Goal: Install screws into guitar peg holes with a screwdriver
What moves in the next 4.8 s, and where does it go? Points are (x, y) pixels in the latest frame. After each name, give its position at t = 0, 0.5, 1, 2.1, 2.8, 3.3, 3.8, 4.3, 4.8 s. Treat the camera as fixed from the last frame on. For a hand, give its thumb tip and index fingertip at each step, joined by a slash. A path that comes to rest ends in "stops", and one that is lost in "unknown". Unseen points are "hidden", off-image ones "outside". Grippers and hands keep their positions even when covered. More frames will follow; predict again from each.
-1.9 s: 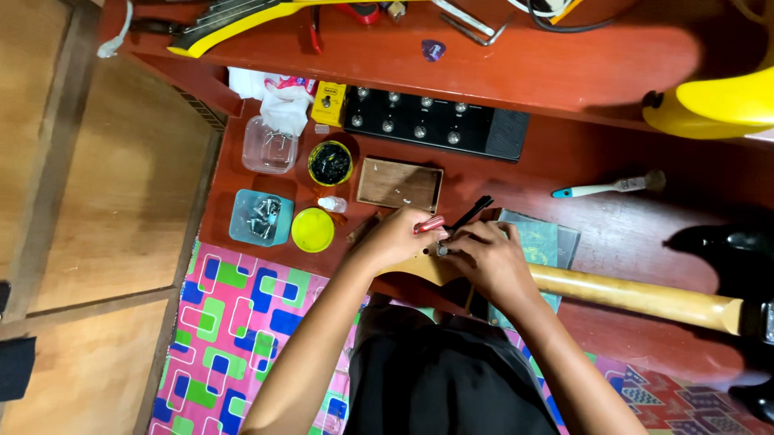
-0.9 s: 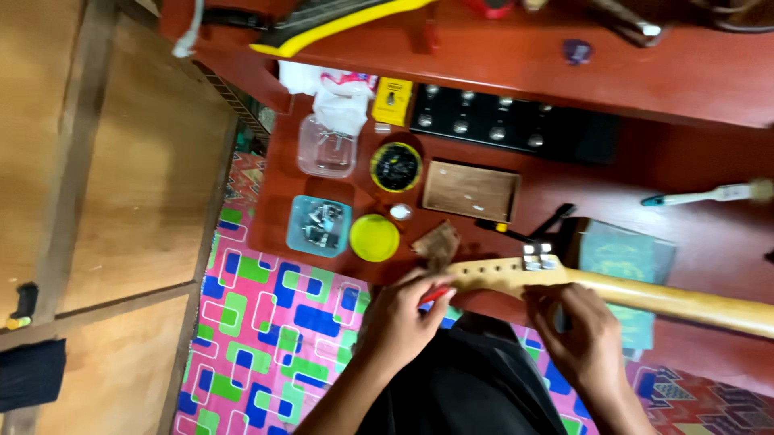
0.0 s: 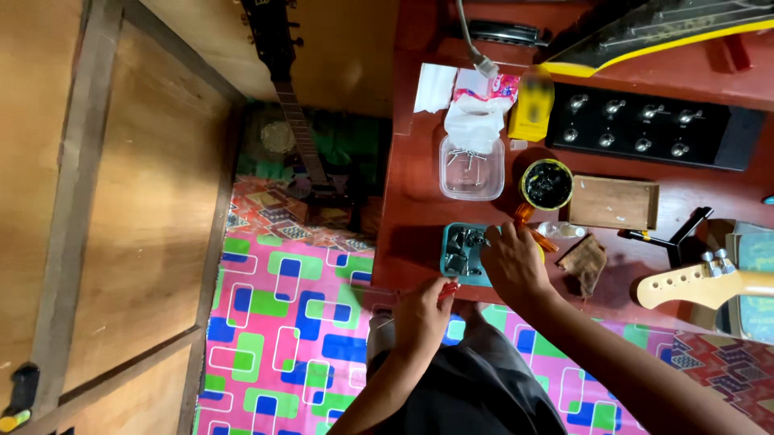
red-handled screwdriver: (446, 290) (444, 288) (444, 288) (449, 297) (742, 355) (726, 299) (737, 290) (732, 287) (728, 284)
left hand: (453, 290)/(453, 279) (454, 288)/(452, 280) (452, 289)/(452, 277) (466, 294)/(457, 264) (770, 355)/(769, 353) (729, 292)/(745, 275) (737, 284)/(757, 272) (732, 280)/(755, 273) (717, 284)/(750, 264)
right hand: (495, 258)/(493, 261) (499, 248)/(490, 254) (484, 259)/(490, 251) (494, 260)/(500, 251) (725, 362)/(717, 350) (740, 290)/(738, 282) (730, 287)/(726, 280) (723, 286)/(721, 278) (737, 280)/(732, 275)

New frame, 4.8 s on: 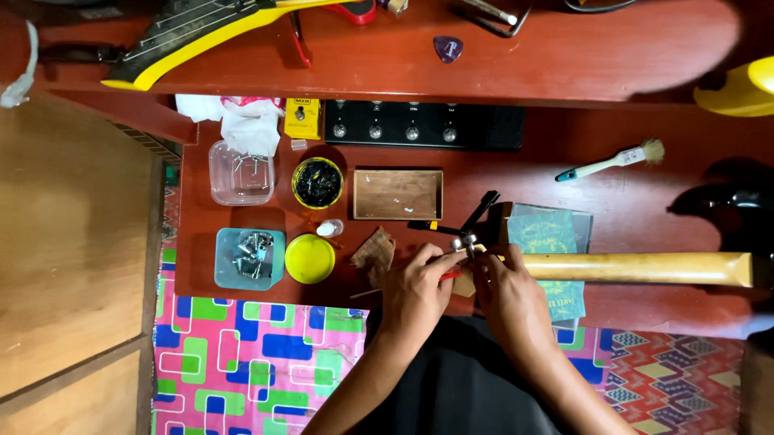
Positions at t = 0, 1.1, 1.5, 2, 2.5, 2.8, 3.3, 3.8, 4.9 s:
red-handled screwdriver: (447, 275) (456, 280) (490, 281) (556, 282) (527, 273) (526, 272) (524, 270) (516, 267) (499, 259)
left hand: (443, 275)/(464, 253) (463, 274)/(462, 261) (458, 265)/(470, 262) (469, 261)/(470, 261) (469, 261)/(467, 257) (467, 262)/(468, 257) (463, 268)/(469, 261) (453, 264)/(472, 253) (520, 274)/(524, 247)
right hand: (474, 269)/(478, 264) (457, 290)/(467, 276) (496, 294)/(492, 279) (584, 294)/(595, 275) (544, 280)/(552, 265) (545, 280)/(552, 266) (532, 274)/(546, 260) (500, 269)/(523, 253) (498, 259)/(516, 257)

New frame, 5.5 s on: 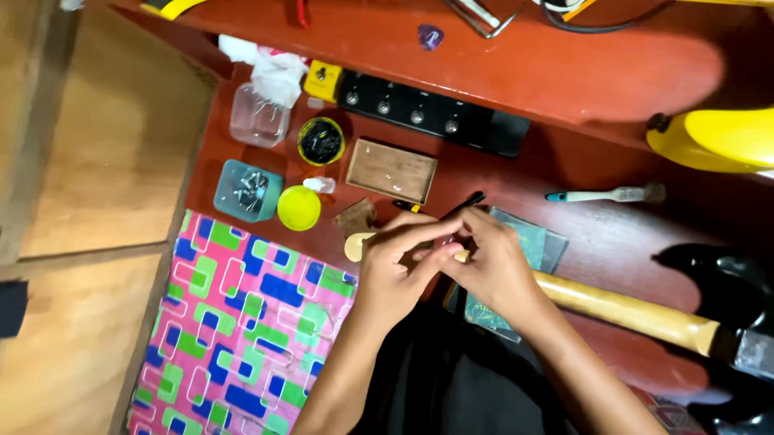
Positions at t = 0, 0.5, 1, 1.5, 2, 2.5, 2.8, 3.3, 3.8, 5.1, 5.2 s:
red-handled screwdriver: (445, 240) (461, 246) (450, 255) (426, 249) (426, 260) (517, 357) (533, 341) (532, 344) (529, 342) (206, 215) (208, 210)
black electric guitar with maple neck: (641, 315) (641, 315) (641, 315) (641, 315) (641, 315) (647, 308) (641, 303) (626, 291) (641, 306) (634, 304) (634, 304)
green book: (514, 260) (514, 260) (514, 260) (514, 260) (514, 260) (514, 260) (514, 278) (512, 280) (513, 276) (512, 264) (512, 264)
left hand: (458, 251)/(460, 227) (477, 254)/(477, 235) (456, 263)/(450, 246) (439, 262)/(448, 253) (431, 274)/(440, 264) (521, 371)/(522, 353) (534, 345)/(541, 328) (534, 343)/(545, 329) (547, 350)/(543, 328) (208, 220)/(212, 219) (209, 215)/(216, 211)
right hand: (445, 244)/(455, 243) (452, 255)/(459, 246) (474, 269)/(462, 269) (429, 262)/(448, 255) (423, 267)/(442, 275) (586, 350)/(616, 293) (609, 315)/(622, 302) (615, 323)/(621, 288) (617, 340)/(639, 294) (280, 184)/(273, 190) (275, 186)/(260, 185)

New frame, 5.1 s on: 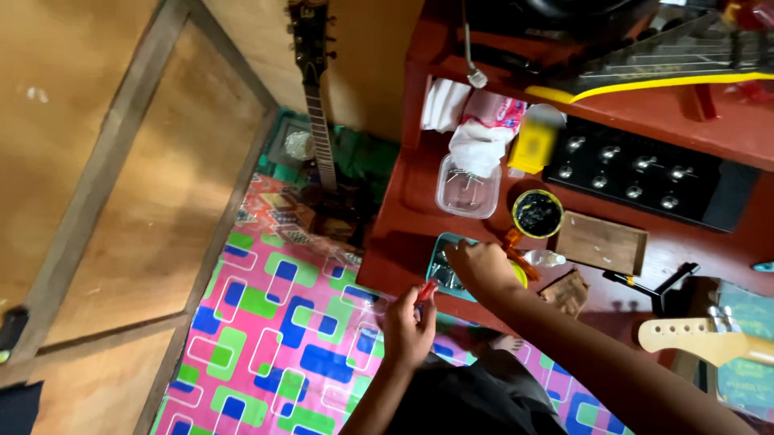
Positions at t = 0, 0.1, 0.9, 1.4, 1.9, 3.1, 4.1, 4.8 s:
red-handled screwdriver: (424, 294) (425, 288) (567, 294) (764, 320) (691, 301) (440, 284) (423, 272) (546, 329)
chrome tuning peg: hidden hidden (614, 333) (734, 329) (705, 312) (700, 320) stops
left hand: (429, 299)/(431, 298) (429, 294)/(433, 289) (605, 317)/(603, 313) outside (721, 320)/(701, 310) (451, 286)/(429, 271) (436, 287)/(421, 263) (581, 340)/(583, 340)
right hand: (468, 255)/(461, 261) (475, 257)/(460, 257) (626, 343)/(636, 341) (747, 345)/(762, 333) (704, 339)/(720, 335) (569, 309)/(565, 294) (472, 264)/(467, 259) (586, 348)/(573, 357)

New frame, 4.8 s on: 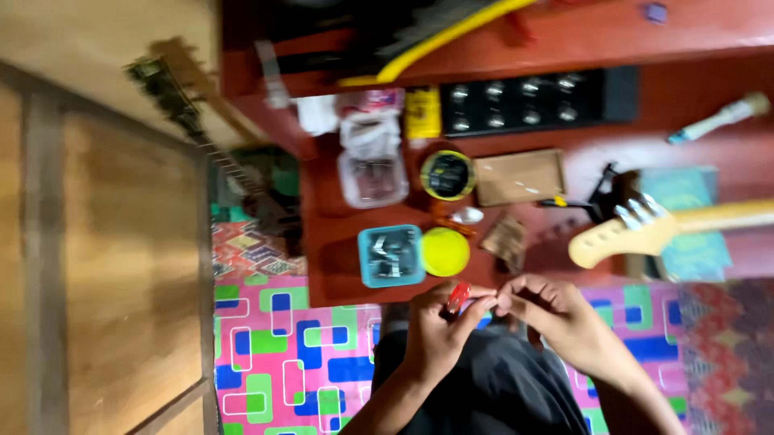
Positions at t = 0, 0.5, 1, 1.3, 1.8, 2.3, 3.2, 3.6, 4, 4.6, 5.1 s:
red-handled screwdriver: (457, 298) (621, 245) (622, 239) (615, 237) (627, 235) (630, 229) outside (773, 228) (755, 227) (748, 223) (740, 215)
left hand: (490, 297)/(494, 296) (632, 241)/(635, 232) (625, 246)/(628, 221) (616, 241)/(617, 223) (621, 245)/(630, 219) (649, 238)/(640, 219) (685, 232)/(685, 219) (654, 229)/(660, 227) (640, 231)/(644, 228) (642, 232)/(644, 226) (720, 209)/(719, 194)
right hand: (505, 299)/(498, 311) (657, 239)/(655, 227) (653, 240)/(646, 230) (651, 235)/(650, 231) (648, 236)/(649, 239) (649, 227)/(644, 230) outside/(745, 245) outside/(766, 227) outside/(747, 226) (752, 217)/(742, 223) (721, 215)/(728, 214)

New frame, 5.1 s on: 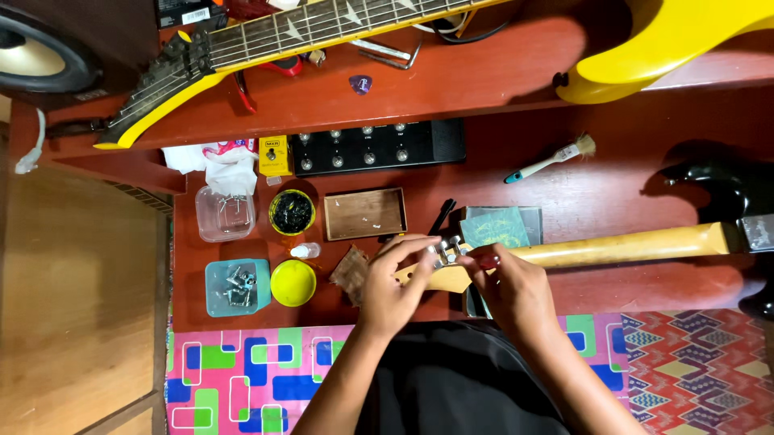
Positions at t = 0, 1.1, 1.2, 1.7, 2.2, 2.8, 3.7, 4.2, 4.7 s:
red-handled screwdriver: (481, 260) (468, 248) (467, 241) (472, 241) (476, 237) (468, 238) (467, 253) (473, 248) (451, 279)
left hand: (433, 257)/(439, 243) (481, 253)/(480, 236) (485, 249)/(480, 220) (489, 249)/(488, 232) (482, 247)/(482, 227) (473, 258)/(477, 227) (473, 269)/(476, 248) (478, 260)/(486, 248) (444, 283)/(453, 268)
right hand: (466, 259)/(472, 259) (462, 251)/(473, 246) (471, 253)/(469, 242) (470, 250)/(473, 250) (505, 245)/(498, 245) (480, 247)/(487, 250) (478, 259)/(491, 256) (477, 261)/(493, 253) (445, 268)/(481, 275)

